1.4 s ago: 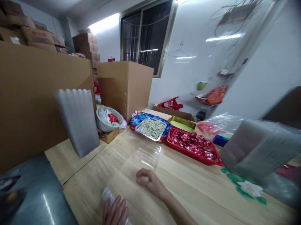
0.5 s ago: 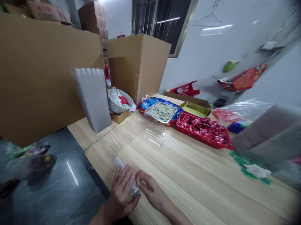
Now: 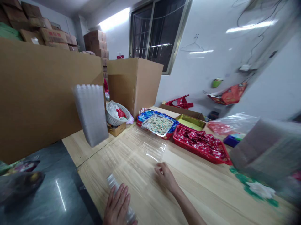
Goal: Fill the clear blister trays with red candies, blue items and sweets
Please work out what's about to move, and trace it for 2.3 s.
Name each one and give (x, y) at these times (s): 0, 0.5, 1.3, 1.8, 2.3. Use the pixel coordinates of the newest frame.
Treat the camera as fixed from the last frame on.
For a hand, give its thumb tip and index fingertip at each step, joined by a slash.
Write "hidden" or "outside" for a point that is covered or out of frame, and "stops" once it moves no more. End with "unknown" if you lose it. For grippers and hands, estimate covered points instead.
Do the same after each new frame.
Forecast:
thin stack of clear blister trays: (121, 199) (120, 199) (112, 208) (110, 200) (99, 203)
clear blister tray: hidden (125, 198) (130, 187) stops
left hand: (133, 214)/(130, 196) (131, 217)/(130, 197) outside/(124, 206) outside/(108, 201) (103, 202)/(97, 184)
right hand: (154, 168)/(156, 170) (131, 210)/(134, 215) (144, 187)/(147, 193) (118, 221)/(124, 222) outside

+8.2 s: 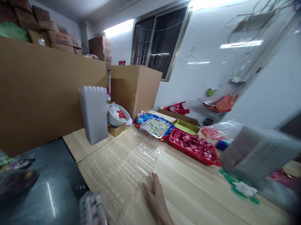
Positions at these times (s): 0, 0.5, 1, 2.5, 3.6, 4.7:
thin stack of clear blister trays: hidden hidden (99, 213) (180, 215) outside outside
clear blister tray: (137, 179) (140, 173) (133, 181) hidden hidden hidden
clear blister tray: hidden hidden hidden (186, 215) (179, 222) (177, 223)
right hand: (145, 183)/(151, 174) (151, 166)/(155, 160) (148, 172)/(148, 169) outside outside outside

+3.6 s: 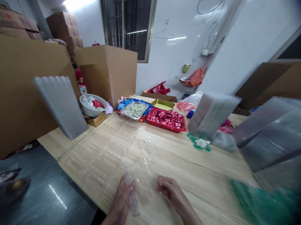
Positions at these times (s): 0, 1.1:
left hand: (133, 180)/(130, 175) (126, 212)/(137, 206)
right hand: (159, 178)/(162, 185) (143, 199)/(147, 208)

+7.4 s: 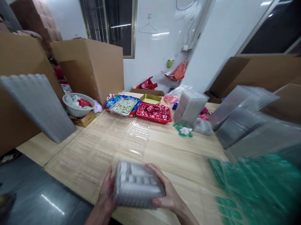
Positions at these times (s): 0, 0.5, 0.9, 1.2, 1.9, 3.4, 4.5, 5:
thick stack of clear blister trays: (138, 186) (137, 206) (137, 205) (136, 201) (138, 202) (122, 204) hidden hidden
clear blister tray: hidden hidden (144, 200) (144, 195) (155, 172) (155, 172) hidden hidden
clear blister tray: hidden hidden hidden hidden hidden (139, 183) (164, 165) (157, 131)
right hand: (154, 207)/(145, 167) (152, 204)/(149, 187) (150, 201)/(154, 205) (150, 192)/(156, 200) (153, 194)/(154, 199) (156, 181)/(157, 189) (167, 175)/(161, 172) (166, 135)/(163, 133)

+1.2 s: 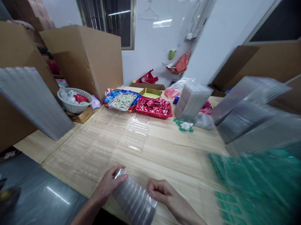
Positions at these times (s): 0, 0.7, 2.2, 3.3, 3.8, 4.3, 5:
thick stack of clear blister trays: (134, 199) (135, 200) (119, 202) hidden hidden (119, 178) (128, 204)
clear blister tray: (141, 193) (153, 168) (153, 168) hidden hidden hidden hidden
clear blister tray: hidden hidden (137, 180) (163, 160) (156, 127) (157, 130) (157, 130)
left hand: (126, 174)/(126, 168) (130, 171)/(129, 168) (117, 177)/(118, 168) unknown
right hand: (147, 191)/(154, 199) (151, 193)/(152, 197) (154, 177)/(155, 186) (166, 171)/(160, 168) (166, 130)/(162, 129) (149, 139)/(147, 139) (131, 196)/(135, 203)

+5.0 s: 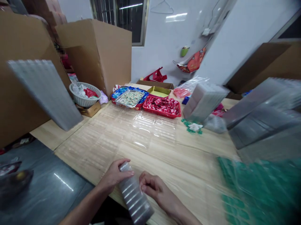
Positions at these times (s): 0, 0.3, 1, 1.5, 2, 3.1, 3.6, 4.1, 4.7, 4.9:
thick stack of clear blister trays: (135, 194) (137, 195) (138, 197) (134, 200) (125, 211) (126, 213) (123, 207) (122, 196) (121, 198) (121, 199)
clear blister tray: (140, 191) (147, 184) (167, 158) stops
clear blister tray: hidden hidden hidden (141, 192) (138, 177) stops
clear blister tray: hidden hidden hidden hidden hidden (136, 203) (183, 214) (172, 195) (165, 177) (163, 177)
left hand: (133, 172)/(130, 161) (135, 173)/(131, 160) (136, 172)/(132, 164) (132, 176)/(129, 165) (122, 183)/(119, 174) (124, 190)/(119, 169) (123, 185)/(120, 173) (123, 184)/(120, 173) (123, 184)/(119, 173) (121, 186)/(118, 176)
right hand: (139, 187)/(142, 194) (148, 178)/(151, 185) (155, 176)/(154, 177) (141, 189)/(145, 196) (150, 170)/(151, 172) (141, 197)/(144, 208) (199, 197)/(202, 208) (169, 213)/(163, 186) (155, 184)/(152, 165) (139, 184)/(139, 165)

